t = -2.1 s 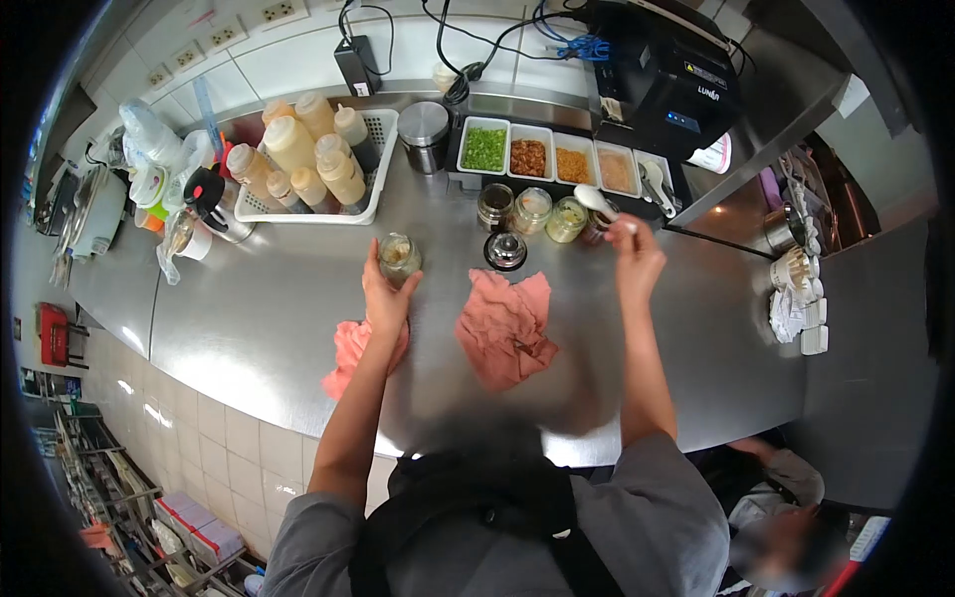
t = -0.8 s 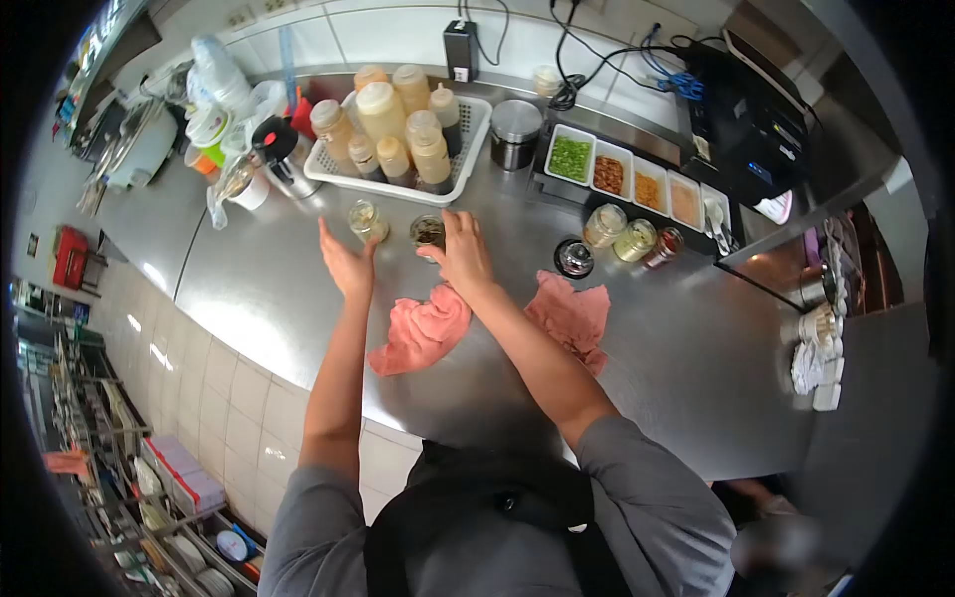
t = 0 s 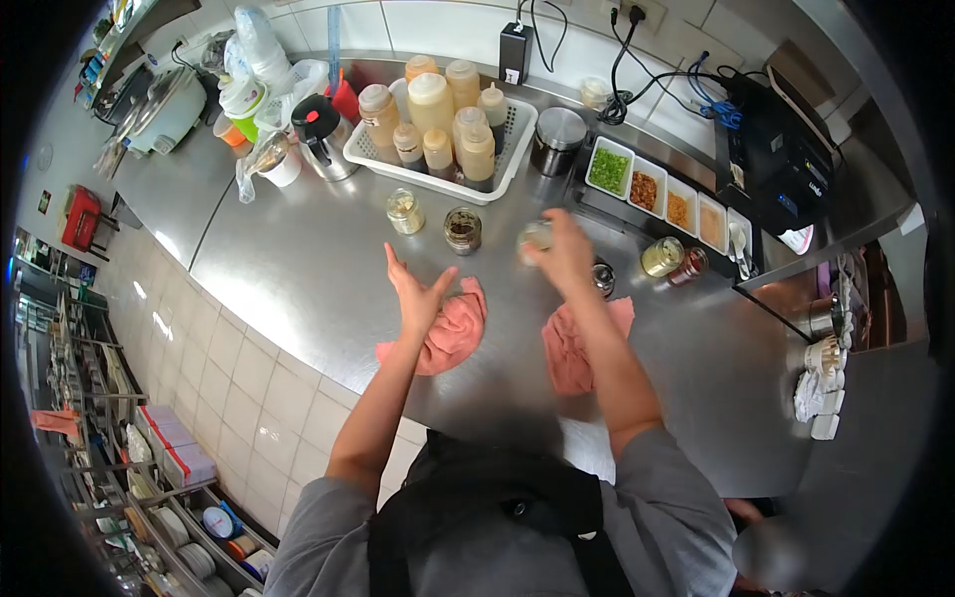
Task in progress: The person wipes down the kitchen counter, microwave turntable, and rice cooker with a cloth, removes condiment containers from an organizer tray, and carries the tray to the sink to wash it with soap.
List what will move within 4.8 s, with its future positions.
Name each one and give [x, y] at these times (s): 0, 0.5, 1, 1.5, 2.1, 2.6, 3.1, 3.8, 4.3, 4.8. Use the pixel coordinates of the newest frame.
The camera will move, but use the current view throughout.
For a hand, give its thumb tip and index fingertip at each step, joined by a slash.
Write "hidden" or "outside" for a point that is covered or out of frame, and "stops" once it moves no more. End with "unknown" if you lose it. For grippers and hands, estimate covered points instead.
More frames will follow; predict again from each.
glass jar of white-orange condiment: [536, 243] [455, 224] [444, 225] [444, 225] [444, 225] [444, 225] [427, 226] [405, 198] stops
glass jar of yellow-green condiment: [661, 257] [661, 257] [657, 255] [493, 243] [440, 208] stops
glass jar of red chili: [688, 266] [688, 266] [688, 266] [688, 266] [692, 264] [665, 245] [515, 240] [474, 224] stops
chrome service bell: [601, 278] [601, 278] [601, 278] [601, 278] [601, 278] [601, 278] [601, 278] [601, 278] [549, 229] [527, 197]
pink cloth: [575, 348] [575, 348] [575, 348] [575, 348] [575, 348] [575, 348] [575, 348] [575, 348] [575, 348] [598, 345]
left hand: [450, 272]/[394, 247] [416, 233]/[363, 220] [478, 332]/[480, 302] [473, 328]/[473, 307] [470, 327]/[470, 304] [472, 330]/[469, 306] [455, 254]/[446, 249] [426, 252]/[416, 232] [455, 338]/[458, 321] [473, 344]/[468, 314]
right hand: [532, 244]/[552, 214] [481, 228]/[505, 208] [655, 261]/[672, 233] [486, 252]/[497, 216] [676, 254]/[721, 270] [649, 245]/[680, 240] [501, 253]/[524, 221] [508, 249]/[539, 225] [542, 234]/[564, 213] [581, 337]/[586, 318]

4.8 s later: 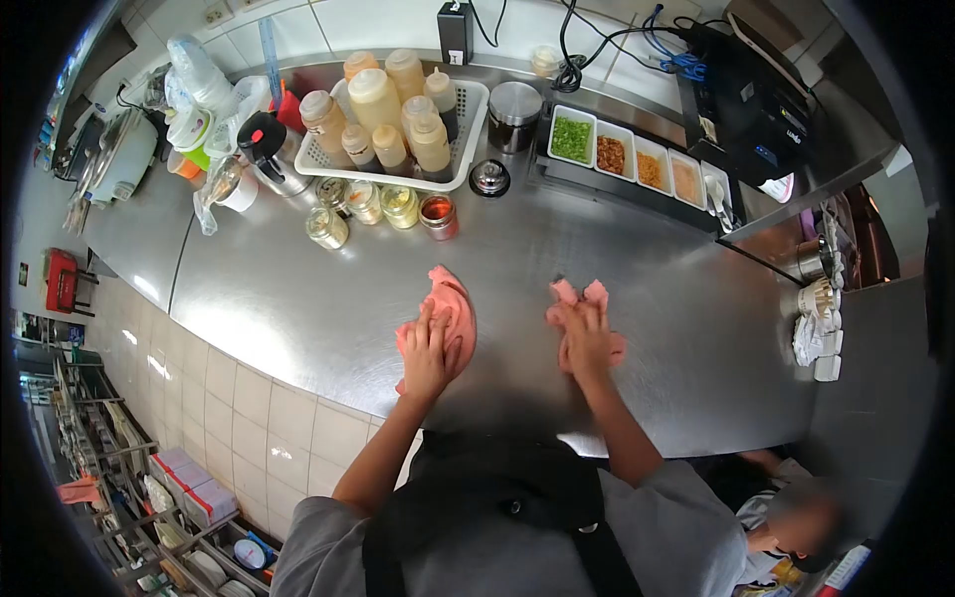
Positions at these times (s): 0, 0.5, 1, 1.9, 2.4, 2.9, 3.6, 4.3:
pink cloth: [443, 327] [442, 326] [450, 333] [469, 335] [538, 350] [538, 350] [538, 350] [405, 364]
pink cloth: [585, 322] [604, 222] [616, 231] [571, 251] [710, 308] [720, 316] [705, 322] [654, 204]
long black organizer tray: [640, 181] [640, 181] [640, 181] [640, 181] [640, 181] [637, 204] [554, 351] [547, 359]
white container of chopped green onions: [570, 137] [570, 137] [570, 137] [570, 137] [570, 137] [562, 192] [446, 362] [441, 372]
white container of brown fried bits: [610, 152] [610, 152] [610, 152] [610, 152] [610, 152] [608, 200] [506, 359] [499, 365]
white container of golden fried garlic: [649, 167] [649, 167] [649, 167] [649, 167] [649, 167] [648, 200] [561, 352] [555, 360]
white container of pinkish-beige seasoning: [685, 181] [685, 181] [685, 181] [685, 181] [685, 181] [684, 200] [615, 342] [609, 352]
white container of spoons: [716, 194] [716, 194] [716, 194] [716, 194] [716, 194] [715, 203] [660, 333] [654, 342]
left hand: [457, 341]/[446, 311] [453, 340]/[446, 312] [453, 341]/[447, 313] [455, 335]/[448, 309] [581, 184]/[589, 161] [589, 239]/[589, 229] [473, 417]/[471, 408] [383, 387]/[383, 351]
right hand: [566, 316]/[568, 296] [583, 203]/[587, 190] [595, 217]/[597, 202] [574, 244]/[579, 222] [711, 308]/[720, 298] [721, 318]/[733, 309] [713, 271]/[716, 276] [641, 189]/[647, 179]

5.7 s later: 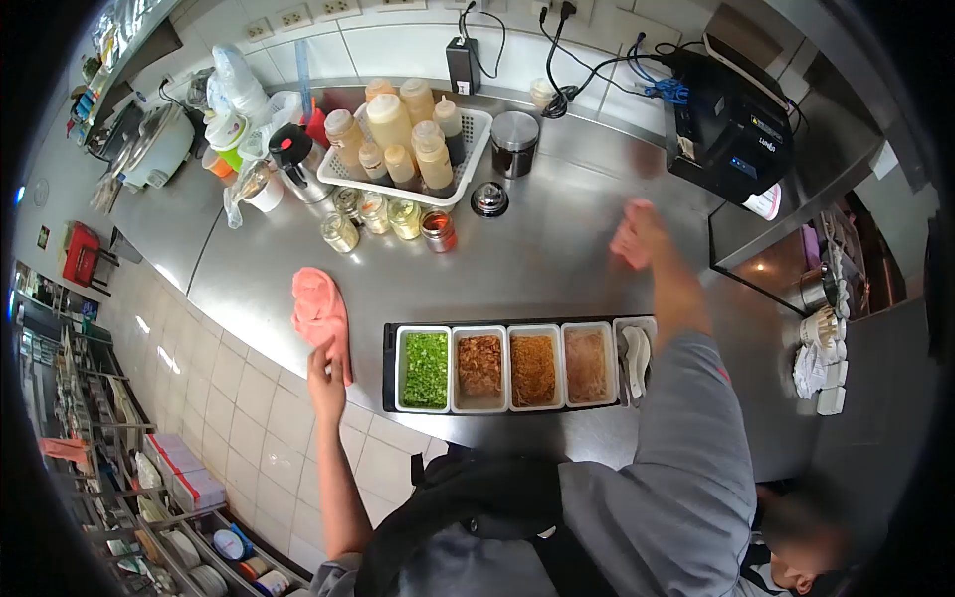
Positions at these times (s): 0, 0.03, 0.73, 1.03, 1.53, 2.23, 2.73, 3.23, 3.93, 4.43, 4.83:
pink cloth: [319, 315] [319, 316] [447, 246] [687, 266] [710, 373] stops
pink cloth: [634, 234] [648, 247] [730, 419] [730, 419] hidden hidden hidden hidden hidden hidden hidden
long black organizer tray: [525, 366] [525, 366] [525, 366] [525, 366] [523, 366] [341, 318] [320, 313] stops
white container of chopped green onions: [425, 369] [425, 369] [425, 369] [425, 369] [425, 365] [273, 307] [250, 306] stops
white container of brown fried bits: [479, 367] [479, 367] [479, 367] [479, 367] [477, 368] [305, 313] [283, 309] stops
white container of golden fried garlic: [533, 367] [533, 367] [533, 367] [533, 367] [531, 369] [340, 317] [321, 311] stops
white container of pinkish-beige seasoning: [586, 364] [586, 364] [586, 364] [586, 364] [583, 369] [364, 325] [339, 321] stops
white container of spoons: [636, 358] [636, 358] [636, 358] [636, 358] [639, 356] [436, 317] [422, 309] [414, 312] [414, 312] [423, 309] [417, 303]
left hand: [337, 358]/[331, 340] [334, 351]/[325, 333] [440, 259]/[438, 227] [495, 326]/[500, 273] [391, 383]/[385, 371] [249, 328]/[253, 324] [247, 358]/[237, 342] [305, 374]/[304, 357] [379, 320]/[378, 309] [399, 298]/[387, 300] [393, 289]/[385, 295]
right hand: [617, 224]/[620, 223] [633, 236]/[636, 234] [587, 305]/[604, 234] [677, 292]/[702, 256] [668, 346]/[659, 348] [468, 310]/[476, 314] [441, 290]/[456, 279] [431, 288]/[451, 277] [442, 289]/[455, 275] [438, 293]/[452, 278] [429, 296]/[440, 283]

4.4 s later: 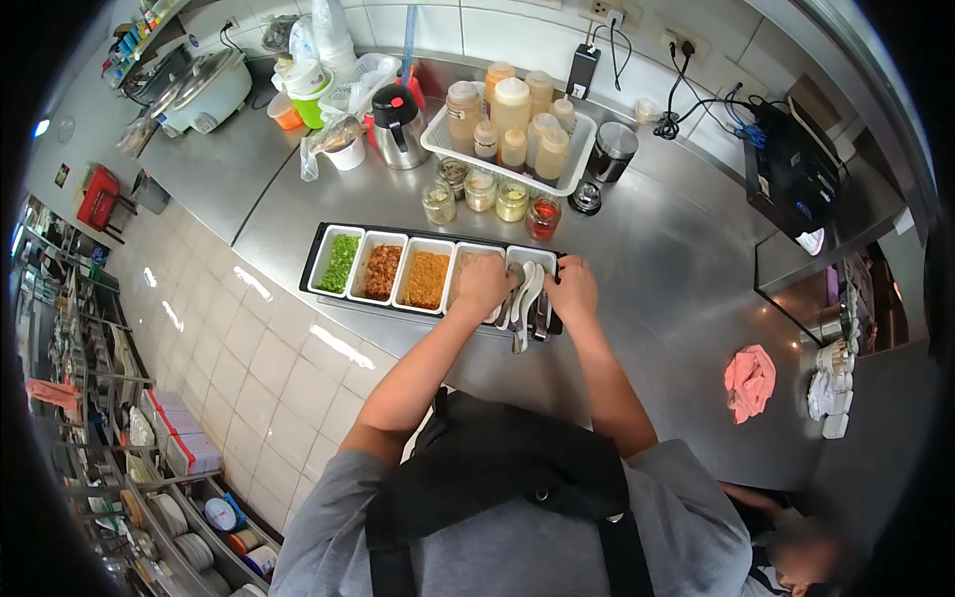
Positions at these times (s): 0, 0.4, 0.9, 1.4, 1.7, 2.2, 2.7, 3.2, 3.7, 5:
white container of chopped green onions: [337, 261] [337, 261] [337, 261] [337, 261] [337, 261] [337, 261] [337, 261] [337, 261] [339, 255] [344, 221]
white container of brown fried bits: [380, 269] [380, 269] [380, 269] [380, 269] [380, 269] [380, 269] [380, 269] [380, 269] [381, 271] [392, 245]
white container of golden fried garlic: [425, 278] [425, 278] [425, 278] [425, 278] [425, 278] [425, 278] [425, 278] [425, 278] [425, 278] [618, 226]
white container of pinkish-beige seasoning: [472, 273] [472, 273] [472, 273] [472, 273] [472, 273] [472, 273] [501, 269] [662, 211] [659, 205] [663, 212]
white container of spoons: [528, 290] [529, 282] [616, 257] [597, 242] stops
left hand: [510, 276]/[496, 276] [514, 265]/[499, 270] [508, 254]/[501, 257] [406, 294]/[407, 304] [409, 306]/[408, 314] [385, 294]/[380, 289] [397, 288]/[391, 286] [373, 282]/[369, 280] [355, 282]/[346, 275] [358, 256]/[351, 252]
right hand: [549, 276]/[563, 264] [550, 277]/[557, 266] [635, 258]/[634, 254] [615, 237]/[618, 244] [614, 239]/[621, 247] [527, 259]/[531, 264] [523, 280]/[538, 276] [677, 221]/[684, 220] [636, 197]/[645, 202] [646, 243]/[660, 209]

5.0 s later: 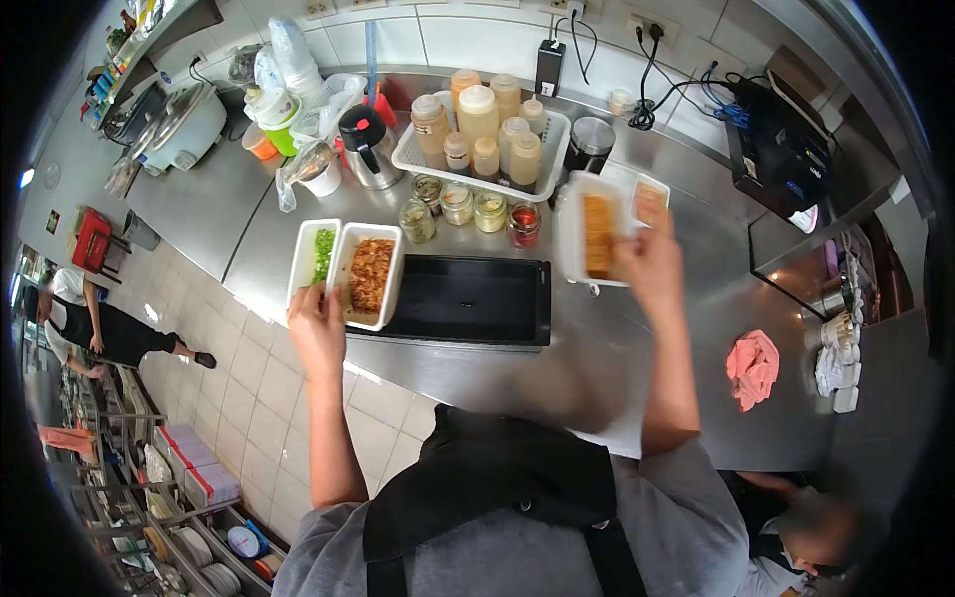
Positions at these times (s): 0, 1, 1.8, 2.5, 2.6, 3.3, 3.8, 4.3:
long black organizer tray: [436, 298] [436, 298] [436, 298] [404, 329] [399, 341] [387, 373] [281, 394] [206, 411]
white container of chopped green onions: [316, 258] [659, 321] [706, 285] [740, 256] [740, 256] [740, 256] [740, 256] hidden
white container of brown fried bits: [369, 275] [652, 368] [717, 238] [713, 237] [713, 237] [713, 237] [713, 237] hidden
white container of golden fried garlic: [595, 231] [681, 221] [681, 221] [681, 221] [681, 221] [681, 221] [681, 221] hidden
white container of spoons: [583, 246] [583, 246] [583, 246] [580, 245] [580, 246] [501, 303] [282, 376] [198, 382]
left hand: [334, 291]/[327, 288] [650, 347]/[651, 342] [329, 340]/[312, 343] [366, 353]/[350, 367] [359, 366]/[372, 369] [350, 419]/[367, 402] [262, 437]/[274, 420] [195, 442]/[209, 432]
right hand: [626, 247]/[639, 209] [666, 350]/[668, 339] [727, 230]/[737, 241] [610, 247]/[605, 255] [603, 247]/[604, 254] [541, 289]/[537, 290] [302, 360]/[310, 357] [206, 372]/[215, 367]

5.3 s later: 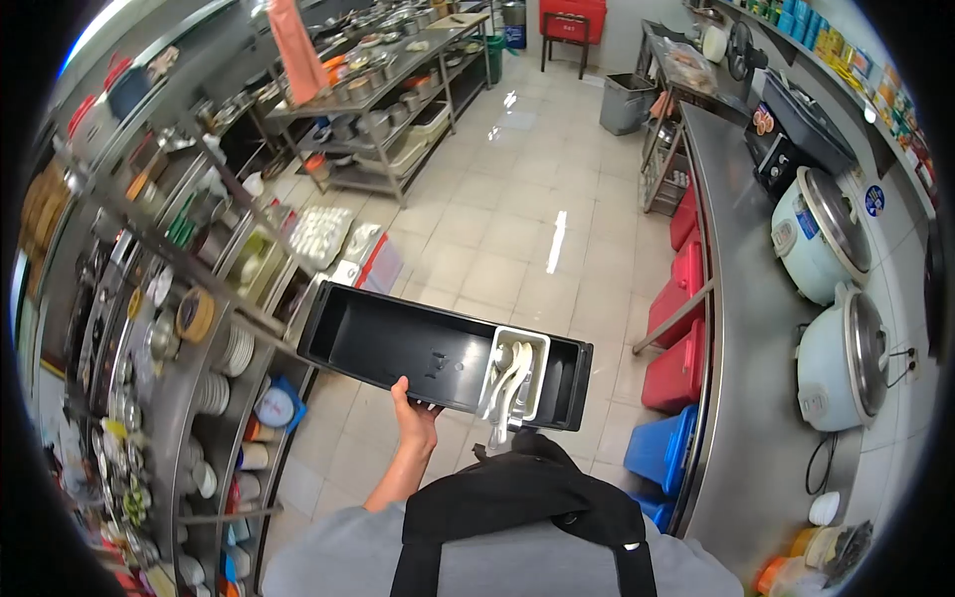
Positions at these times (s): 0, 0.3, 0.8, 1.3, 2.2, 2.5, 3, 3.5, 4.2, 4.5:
long black organizer tray: [445, 355] [485, 219] [515, 98] [532, 58] [558, 20] [575, 15] [601, 14] [623, 16] [650, 10] [658, 16]
white container of spoons: [513, 375] [532, 253] [546, 140] [551, 91] [570, 45] [589, 40] [612, 34] [651, 25] [683, 47] [682, 65]
left hand: [402, 379]/[417, 370] [449, 237]/[459, 243] [488, 104]/[494, 117] [513, 59]/[515, 70] [543, 19]/[546, 27] [563, 14]/[565, 21] [591, 12]/[592, 18] [615, 12]/[616, 18] [643, 5]/[645, 10] [652, 12]/[654, 17]
right hand: [604, 507]/[605, 516] [616, 313]/[618, 325] [629, 288]/[631, 296] [606, 119]/[603, 123] [618, 43]/[619, 46] [600, 14]/[600, 17] [614, 21]/[617, 22] [645, 13]/[646, 13] [677, 35]/[679, 37] [679, 53]/[682, 56]

